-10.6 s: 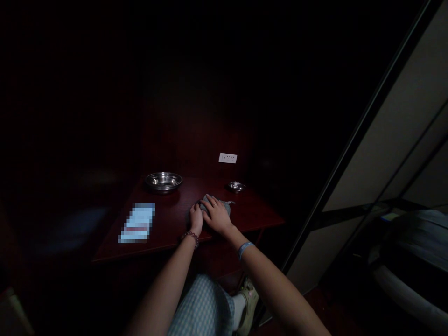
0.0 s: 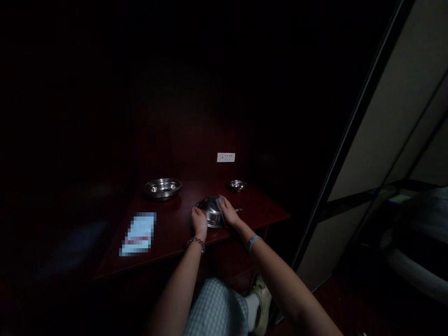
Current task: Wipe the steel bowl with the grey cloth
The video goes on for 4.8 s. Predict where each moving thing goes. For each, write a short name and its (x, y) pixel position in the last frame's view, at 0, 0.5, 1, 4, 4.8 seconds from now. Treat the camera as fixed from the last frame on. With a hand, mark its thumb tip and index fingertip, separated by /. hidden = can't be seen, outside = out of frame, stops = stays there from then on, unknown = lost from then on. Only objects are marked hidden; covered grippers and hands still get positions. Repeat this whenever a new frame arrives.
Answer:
grey cloth: (221, 205) (221, 209) (212, 202) (225, 210) (226, 211)
right hand: (219, 199)/(216, 195) (205, 211)/(199, 202) (198, 201)/(199, 195) (223, 196)/(217, 197) (228, 203)/(224, 206)

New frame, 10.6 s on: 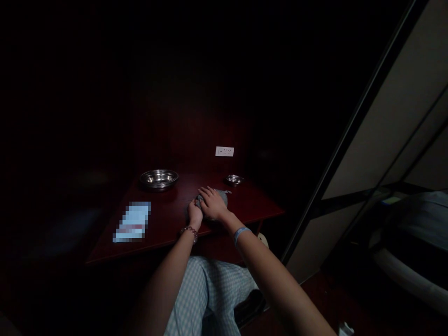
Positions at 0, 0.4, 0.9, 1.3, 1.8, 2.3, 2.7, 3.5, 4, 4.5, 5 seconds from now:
grey cloth: (216, 199) (216, 196) (216, 199) (221, 207) (217, 209) (221, 209) (215, 213) (217, 212) (222, 210) (232, 215) (232, 214)
right hand: (200, 199)/(198, 190) (206, 189)/(206, 190) (200, 197)/(201, 187) (208, 210)/(208, 196) (211, 206)/(209, 195) (218, 203)/(216, 195) (215, 202)/(211, 196) (217, 203)/(212, 198) (222, 205)/(217, 199) (230, 209)/(227, 203) (228, 210)/(226, 204)

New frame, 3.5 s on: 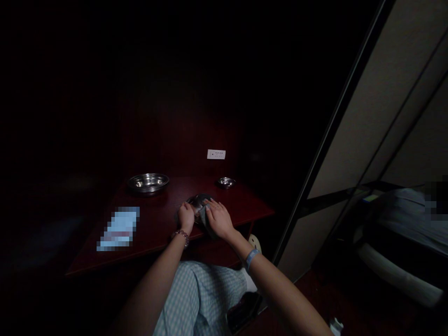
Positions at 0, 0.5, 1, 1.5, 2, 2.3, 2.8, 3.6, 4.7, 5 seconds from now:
grey cloth: (208, 214) (214, 211) (223, 216) (224, 215) (226, 212) (228, 210) stops
right hand: (208, 204)/(203, 200) (213, 206)/(208, 200) (221, 210)/(219, 205) (219, 211)/(218, 205) (219, 208)/(222, 202) (219, 208)/(224, 201) (220, 207)/(226, 200) (224, 219)/(220, 209) unknown

